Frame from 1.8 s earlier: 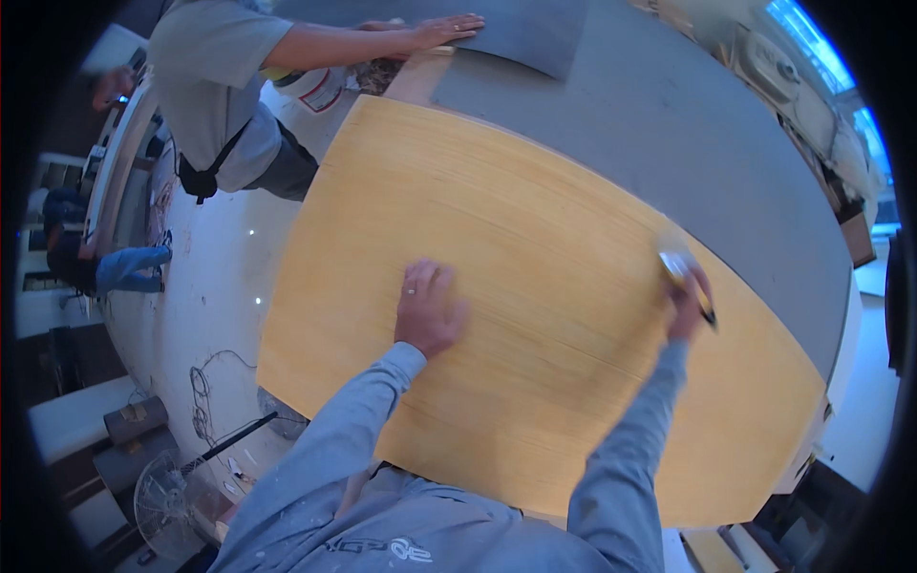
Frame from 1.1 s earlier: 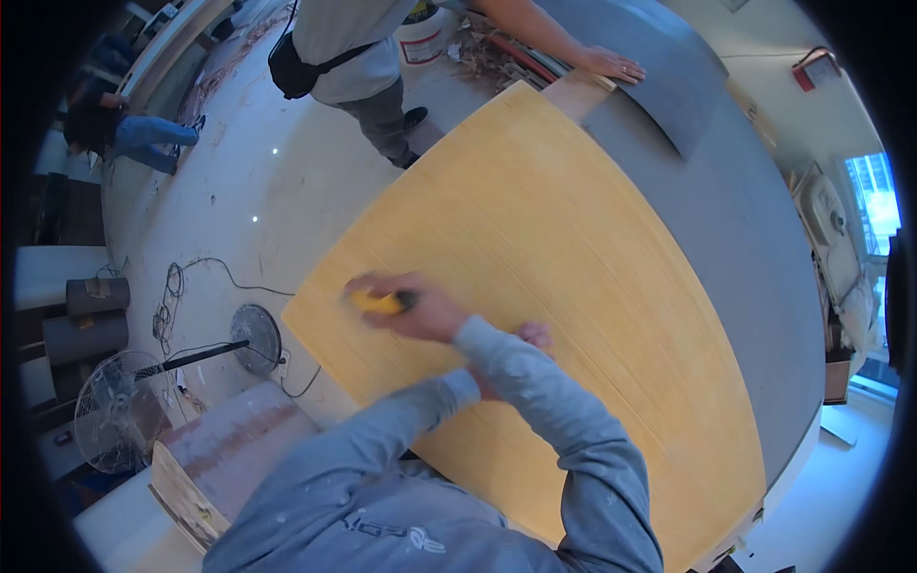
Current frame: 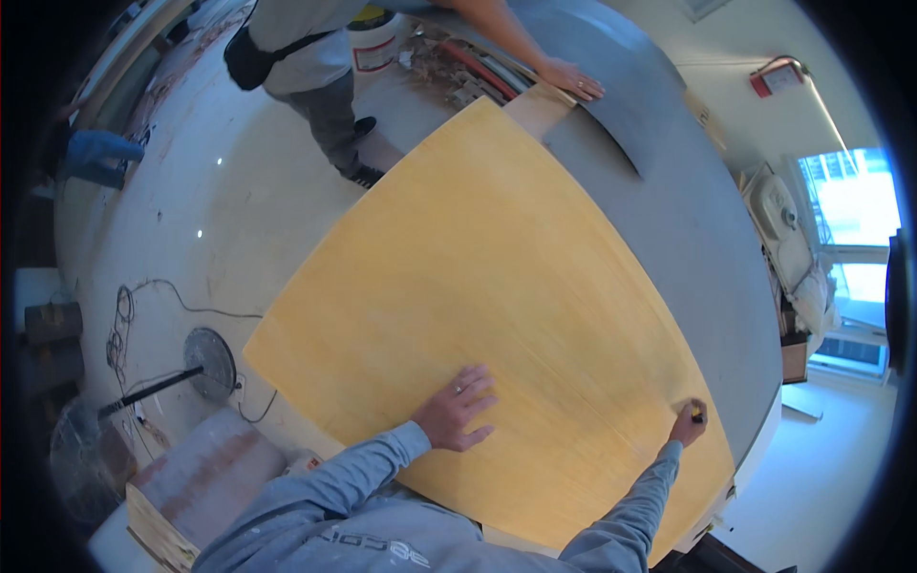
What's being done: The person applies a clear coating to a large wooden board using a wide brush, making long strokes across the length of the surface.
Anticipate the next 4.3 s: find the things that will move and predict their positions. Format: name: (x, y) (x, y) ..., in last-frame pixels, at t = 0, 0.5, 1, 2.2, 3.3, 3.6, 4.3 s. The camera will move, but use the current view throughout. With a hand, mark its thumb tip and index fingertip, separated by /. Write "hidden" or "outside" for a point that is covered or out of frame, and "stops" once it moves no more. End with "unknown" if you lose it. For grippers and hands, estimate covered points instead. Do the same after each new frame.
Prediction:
wide paintbrush with yellow and black handle: (692, 411) (364, 201) (343, 287) (655, 477) (619, 496) (552, 511) (534, 535)
left hand: (490, 423)/(493, 395) (412, 426)/(410, 409) (301, 421)/(280, 390) (470, 404)/(473, 373) (465, 411)/(460, 380) (459, 536)/(473, 521) (416, 527)/(422, 521)
right hand: (690, 396)/(691, 393) (360, 219)/(358, 217) (334, 291)/(329, 285) (658, 470)/(665, 467) (619, 492)/(621, 489) (546, 509)/(552, 502) (530, 538)/(533, 531)

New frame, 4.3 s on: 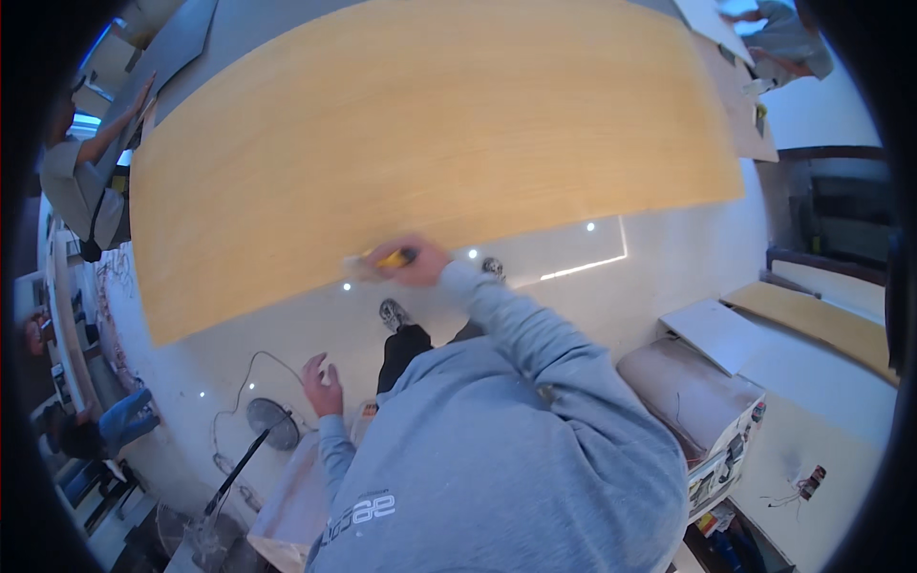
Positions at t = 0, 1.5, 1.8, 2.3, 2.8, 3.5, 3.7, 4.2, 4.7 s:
wide paintbrush with yellow and black handle: (383, 262) (637, 172) (624, 153) (649, 115) (545, 144) (500, 145) (602, 81) (508, 101) (400, 197)
left hand: (330, 363)/(324, 352) (405, 311)/(386, 278) (428, 275)/(416, 244) (411, 279)/(405, 253) (352, 284)/(347, 267) (337, 197)/(334, 175) (302, 254)/(297, 236) (280, 164)/(272, 142) (286, 139)/(277, 118)
right hand: (380, 269)/(374, 259) (631, 163)/(624, 154) (612, 150)/(614, 130) (643, 116)/(642, 99) (539, 140)/(537, 134) (481, 146)/(473, 138) (594, 72)/(593, 64) (493, 99)/(489, 95) (410, 207)/(395, 194)

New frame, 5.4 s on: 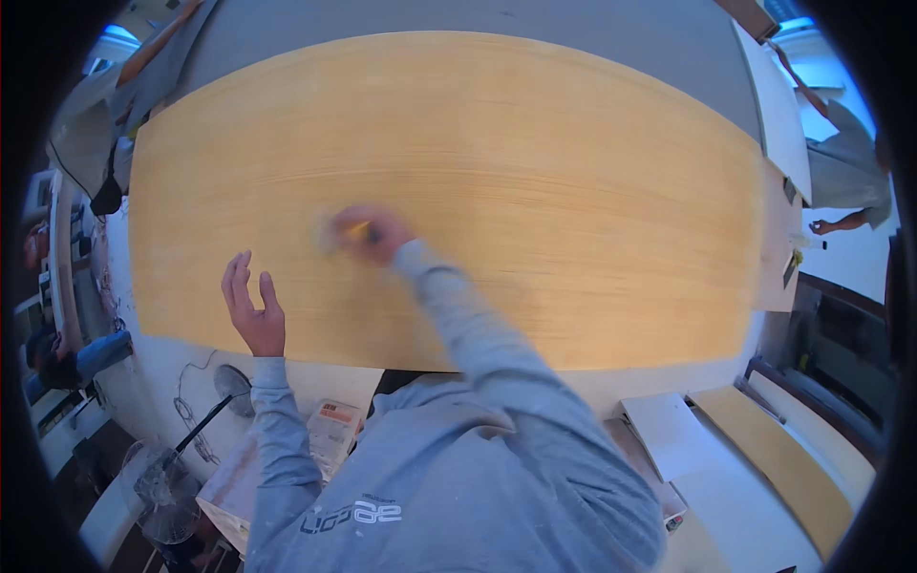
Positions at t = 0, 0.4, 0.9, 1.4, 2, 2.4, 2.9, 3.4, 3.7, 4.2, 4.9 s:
wide paintbrush with yellow and black handle: (352, 231) (552, 220) (647, 241) (330, 204) (425, 185) (557, 143) (275, 172) (641, 165) (364, 102) (588, 100) (524, 60)
left hand: (261, 268)/(245, 247) (287, 237)/(276, 216) (293, 247)/(282, 227) (307, 295)/(293, 277) (321, 183)/(301, 167) (323, 187)/(299, 171) (340, 202)/(323, 183) (341, 185)/(323, 173) (344, 189)/(325, 172) (342, 186)/(321, 169) (339, 181)/(320, 162)
right hand: (343, 235)/(335, 223) (549, 214)/(551, 201) (622, 222)/(622, 214) (321, 210)/(317, 202) (414, 182)/(413, 169) (556, 148)/(552, 149) (274, 179)/(268, 164) (631, 146)/(631, 140) (349, 99)/(350, 85) (571, 87)/(569, 82) (528, 56)/(529, 58)

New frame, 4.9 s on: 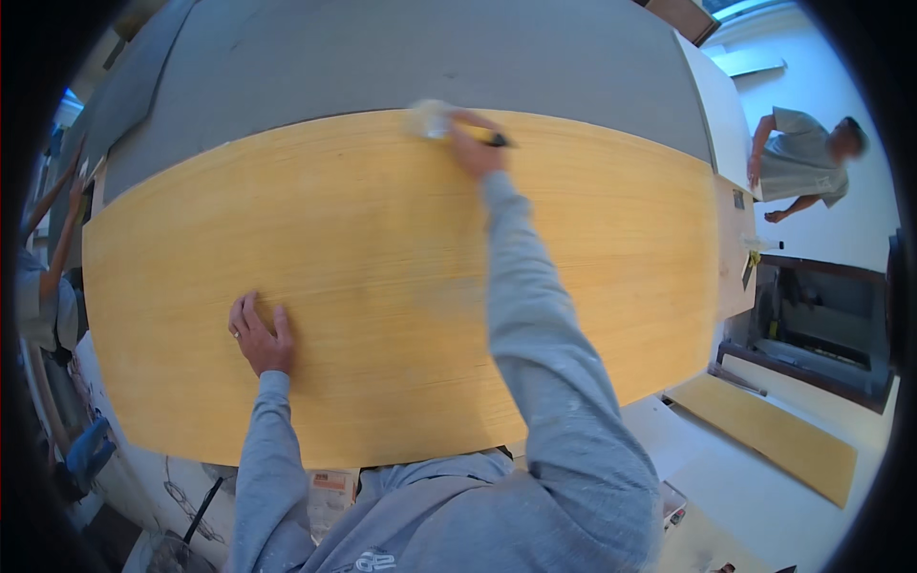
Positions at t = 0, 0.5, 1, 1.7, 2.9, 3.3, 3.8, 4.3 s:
wide paintbrush with yellow and black handle: (456, 127) (453, 187) (643, 261) (615, 288) (592, 356) (629, 354) (609, 388) (639, 388)
left hand: (282, 297)/(259, 281) (268, 309)/(245, 295) (272, 300)/(249, 287) (264, 298)/(243, 285) (441, 468)/(420, 449) (402, 502)/(394, 494) (477, 477)/(466, 476) (518, 456)/(509, 446)
right hand: (459, 123)/(460, 123) (442, 184)/(448, 166) (623, 240)/(626, 235) (607, 276)/(610, 267) (572, 362)/(590, 339) (620, 355)/(628, 338) (610, 391)/(611, 370) (643, 390)/(642, 371)

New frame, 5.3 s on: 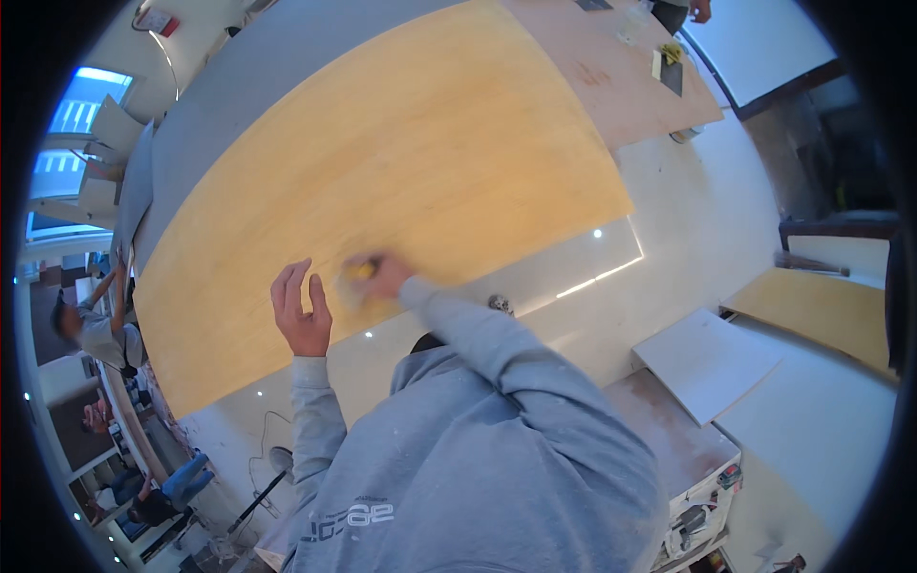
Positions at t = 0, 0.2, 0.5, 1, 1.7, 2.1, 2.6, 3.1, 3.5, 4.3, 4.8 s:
wide paintbrush with yellow and black handle: (361, 271) (550, 176) (536, 189) (387, 186) (474, 199) (380, 234) (462, 168) (502, 154) (309, 212) (398, 159) (316, 122)
left hand: (306, 277)/(300, 263) (287, 328)/(282, 318) (275, 327)/(271, 318) (280, 319)/(277, 303) (284, 300)/(281, 288) (289, 294)/(287, 283) (284, 330)/(285, 333) (300, 301)/(297, 297) (285, 270)/(282, 259) (312, 249)/(294, 232) (311, 255)/(296, 237)
right hand: (360, 277)/(357, 258) (531, 174)/(540, 162) (514, 185)/(525, 172) (381, 188)/(381, 177) (461, 194)/(462, 190) (369, 237)/(364, 226) (449, 164)/(450, 154) (486, 155)/(487, 150) (301, 221)/(296, 209) (387, 159)/(385, 149) (310, 128)/(310, 123)

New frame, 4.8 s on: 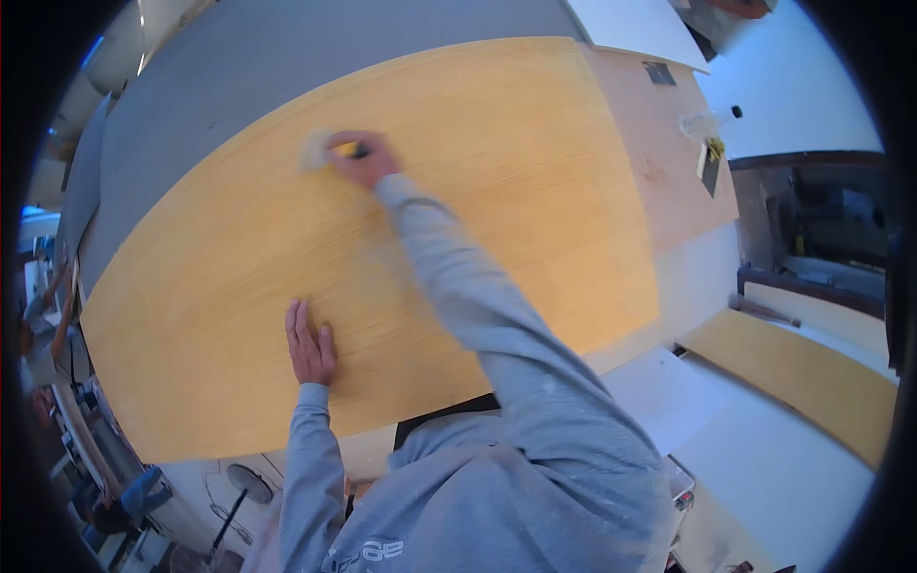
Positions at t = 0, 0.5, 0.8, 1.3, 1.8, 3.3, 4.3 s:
wide paintbrush with yellow and black handle: (337, 149) (598, 235) (302, 189) (544, 100) (568, 184) (574, 60) (442, 62)
left hand: (324, 326)/(304, 302) (333, 233)/(307, 209) (340, 236)/(317, 215) (345, 231)/(325, 209) (345, 222)/(320, 201) (406, 224)/(387, 190) (410, 221)/(393, 188)
right hand: (328, 156)/(329, 148) (592, 225)/(595, 218) (292, 198)/(285, 185) (539, 96)/(539, 95) (555, 173)/(563, 163) (575, 56)/(573, 56) (434, 62)/(437, 58)

